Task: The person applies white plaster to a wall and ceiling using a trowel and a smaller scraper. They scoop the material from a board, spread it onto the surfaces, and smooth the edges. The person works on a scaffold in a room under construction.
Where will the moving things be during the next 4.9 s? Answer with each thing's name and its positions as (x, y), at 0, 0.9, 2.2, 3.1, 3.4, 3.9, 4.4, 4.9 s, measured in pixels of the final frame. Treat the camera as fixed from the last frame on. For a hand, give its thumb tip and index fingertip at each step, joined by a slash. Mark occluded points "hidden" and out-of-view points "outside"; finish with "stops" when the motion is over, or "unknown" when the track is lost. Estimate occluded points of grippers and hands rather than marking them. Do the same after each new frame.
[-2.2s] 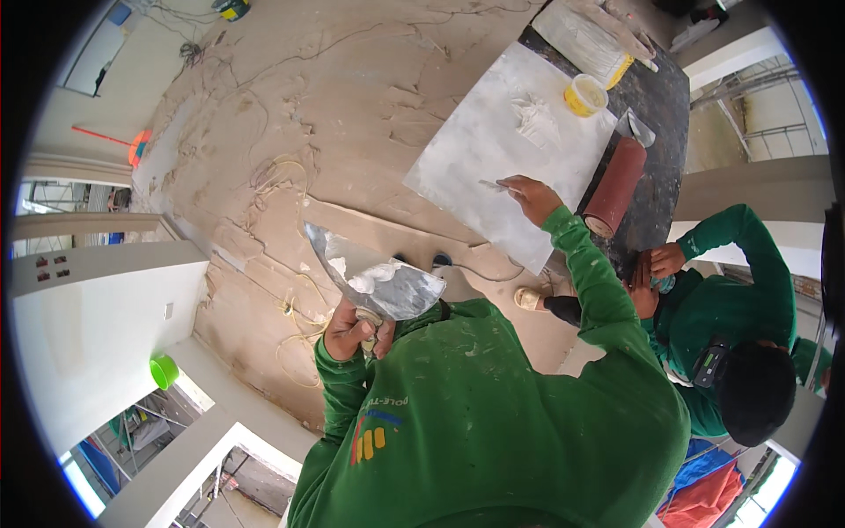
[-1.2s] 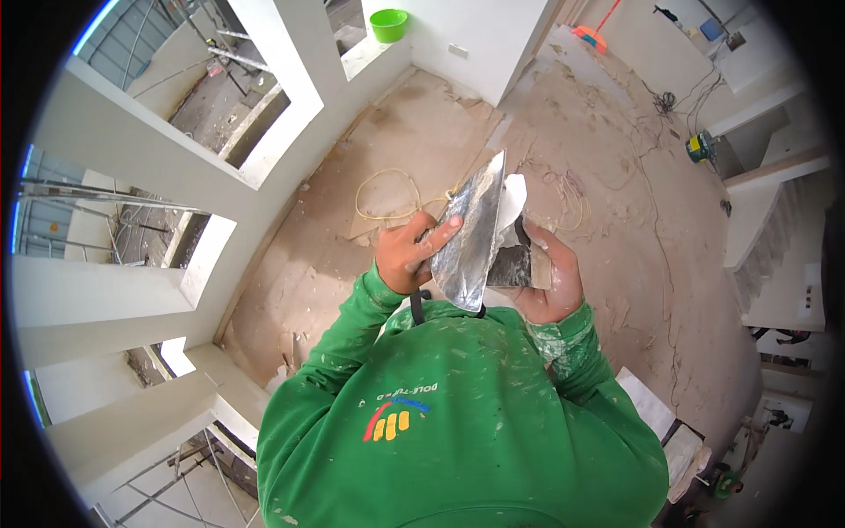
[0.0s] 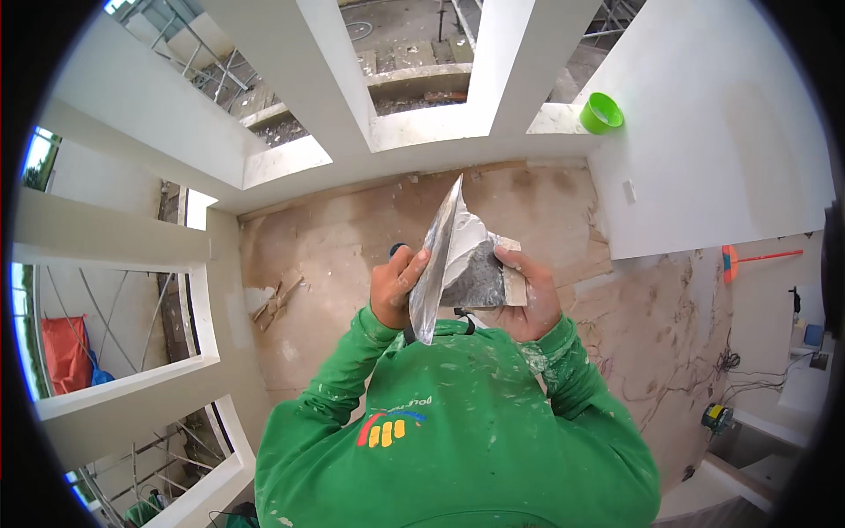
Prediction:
wide putty knife with black and yellow handle: (433, 264) (365, 72) outside outside outside outside outside outside
small rectangular metal scraper: (481, 271) (431, 48) outside outside outside outside outside outside
left hand: (426, 278)/(424, 246) (335, 84)/(369, 78) outside outside outside outside outside outside
right hand: (507, 247)/(482, 244) (447, 66)/(427, 39) outside outside outside outside outside outside

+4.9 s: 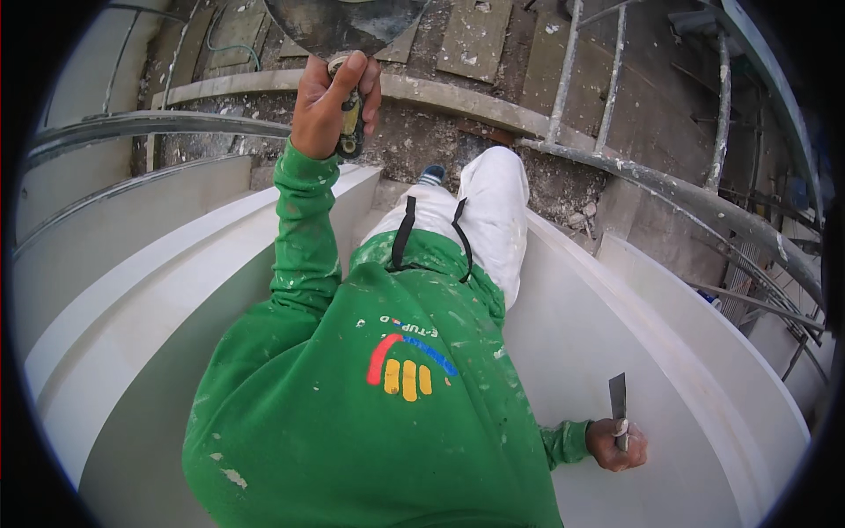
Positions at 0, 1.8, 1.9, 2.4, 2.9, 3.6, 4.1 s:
wide putty knife with black and yellow handle: (346, 33) (236, 173) (237, 160) (292, 168) (344, 167) (439, 274) (468, 224)
small rectangular metal scraper: (619, 407) (271, 140) (268, 122) (312, 114) (363, 112) (403, 231) (423, 206)
left hand: (357, 55)/(361, 67) (281, 141)/(274, 156) (280, 123)/(274, 137) (323, 131)/(316, 146) (373, 133)/(366, 145) (425, 231)/(431, 243) (439, 196)/(454, 202)
right hand: (628, 426)/(628, 436) outside outside (301, 68)/(281, 84) (357, 136)/(332, 151) (393, 65)/(390, 72) (339, 125)/(341, 130)

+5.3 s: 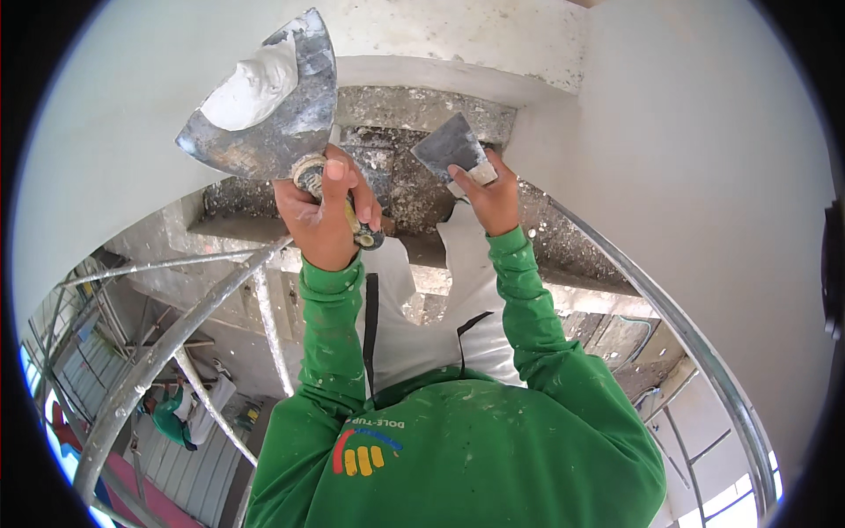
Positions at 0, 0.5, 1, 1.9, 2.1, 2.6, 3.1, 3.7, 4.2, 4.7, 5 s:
wide putty knife with black and yellow handle: (275, 121) (326, 137) (311, 159) (323, 164) (356, 164) (450, 260) (467, 138) (493, 129) (508, 158) (513, 158) (513, 150)
small rectangular metal scraper: (454, 153) (478, 136) (492, 157) (527, 224) (515, 235) (475, 306) (563, 322) (575, 317) (584, 327) (578, 306) (576, 302)
left hand: (338, 156)/(342, 174) (366, 161)/(367, 168) (339, 177)/(346, 189) (335, 201)/(341, 210) (378, 215)/(382, 219) (434, 249)/(452, 251) (437, 170)/(446, 143) (488, 154)/(487, 137) (496, 175)/(498, 159) (497, 173)/(505, 156) (492, 162)/(501, 146)
right hand: (456, 169)/(464, 160) (474, 143)/(481, 145) (487, 163)/(491, 170) (530, 245)/(524, 242) (533, 259)/(532, 244) (491, 299)/(482, 273) (581, 355)/(581, 317) (569, 333)/(584, 298) (575, 344)/(594, 311) (570, 333)/(586, 297) (567, 327)/(583, 290)

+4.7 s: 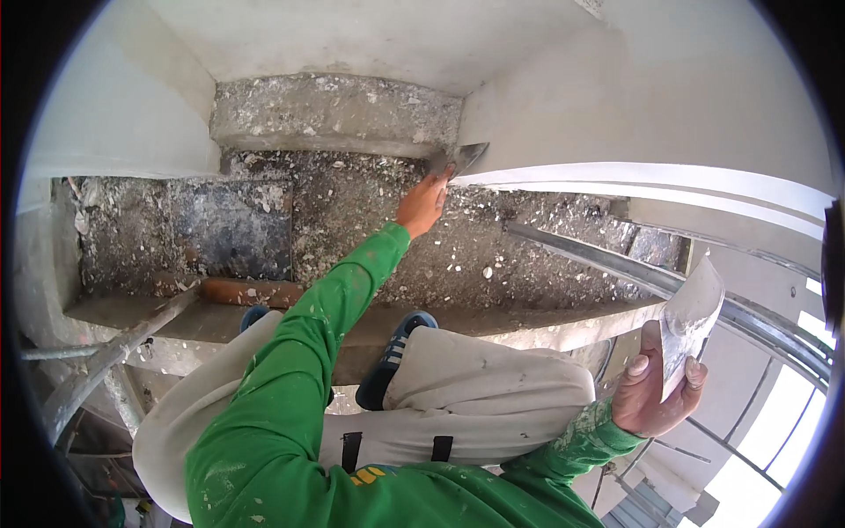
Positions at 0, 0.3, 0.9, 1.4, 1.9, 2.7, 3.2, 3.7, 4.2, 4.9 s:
wide putty knife with black and yellow handle: (465, 160) (465, 147) (470, 93) (478, 111) (454, 86) (538, 119) (578, 26) (567, 97) (484, 115) (635, 301)
small rectangular metal scraper: (687, 325) (693, 319) (680, 319) (669, 302) (677, 316) (672, 312) (681, 317) (675, 309) (686, 315) (743, 356)
left hand: (444, 186)/(452, 160) (436, 169)/(446, 145) (451, 143)/(458, 113) (460, 148)/(467, 113) (455, 131)/(454, 97) (511, 157)/(519, 109) (548, 99)/(546, 58) (544, 135)/(550, 81) (460, 166)/(465, 120) (563, 326)/(586, 308)
right hand: (691, 371)/(690, 307) (693, 363)/(694, 296) (698, 359)/(684, 294) (695, 348)/(690, 281) (701, 360)/(694, 299) (699, 362)/(696, 291) (704, 368)/(699, 290) (701, 370)/(698, 289) (705, 372)/(707, 300) (726, 419)/(745, 362)

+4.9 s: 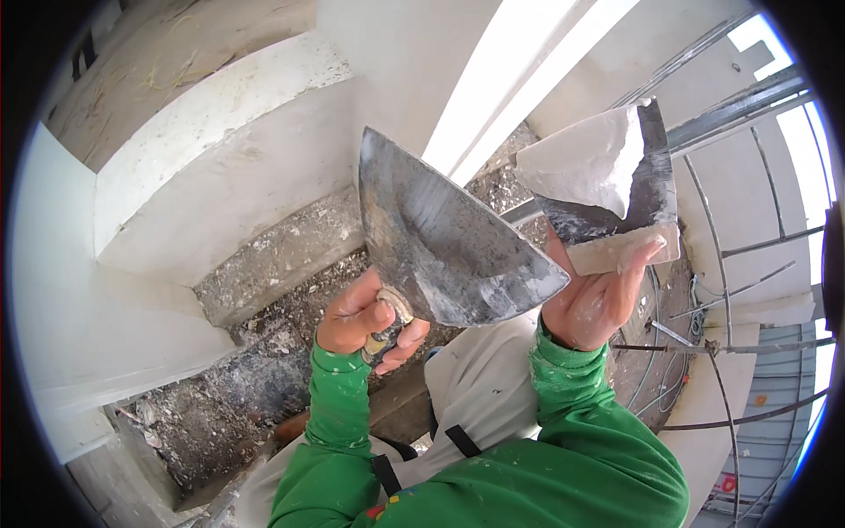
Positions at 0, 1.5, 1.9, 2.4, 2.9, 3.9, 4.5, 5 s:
wide putty knife with black and yellow handle: (436, 251) (573, 213) (554, 190) (481, 144) (465, 203) (431, 213) (679, 166) (663, 176)
small rectangular metal scraper: (610, 191) (588, 267) (594, 260) (485, 234) (238, 196) (370, 265) (325, 224) (356, 224)
left hand: (378, 298)/(410, 278) (566, 284)/(577, 228) (552, 268)/(550, 205) (505, 259)/(490, 195) (226, 236)/(191, 201) (337, 315)/(377, 296) (317, 221)/(318, 209) (354, 222)/(348, 219)
right hand: (645, 250)/(626, 192) (595, 267)/(581, 248) (565, 332)/(581, 278) (488, 299)/(465, 255) (524, 285)/(494, 267) (472, 333)/(463, 310) (643, 267)/(611, 209) (637, 254)/(622, 209)

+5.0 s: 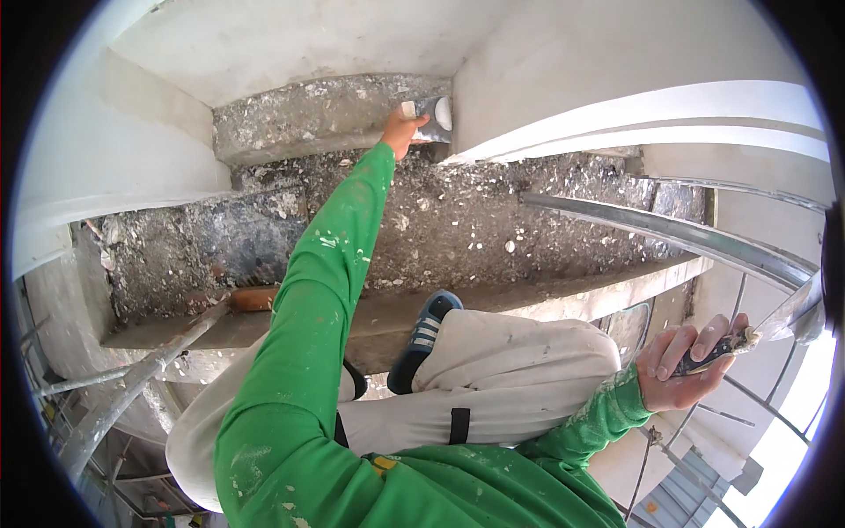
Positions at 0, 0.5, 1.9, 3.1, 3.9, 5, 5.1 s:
wide putty knife with black and yellow handle: (790, 314) (784, 296) (790, 272) (767, 255) (772, 249) (747, 321) (760, 370)
small rectangular metal scraper: (428, 119) (428, 120) outside (483, 94) (598, 141) (629, 254) (580, 200)
left hand: (427, 115)/(422, 109) (432, 117)/(427, 109) outside (491, 89)/(491, 79) (581, 113)/(589, 82) (589, 223)/(595, 196) (580, 170)/(594, 165)
right hand: (729, 358)/(740, 305) (728, 346)/(735, 295) (729, 345)/(730, 282) (719, 330)/(711, 281) (711, 328)/(727, 282) (707, 420)/(706, 359) (694, 407)/(716, 360)

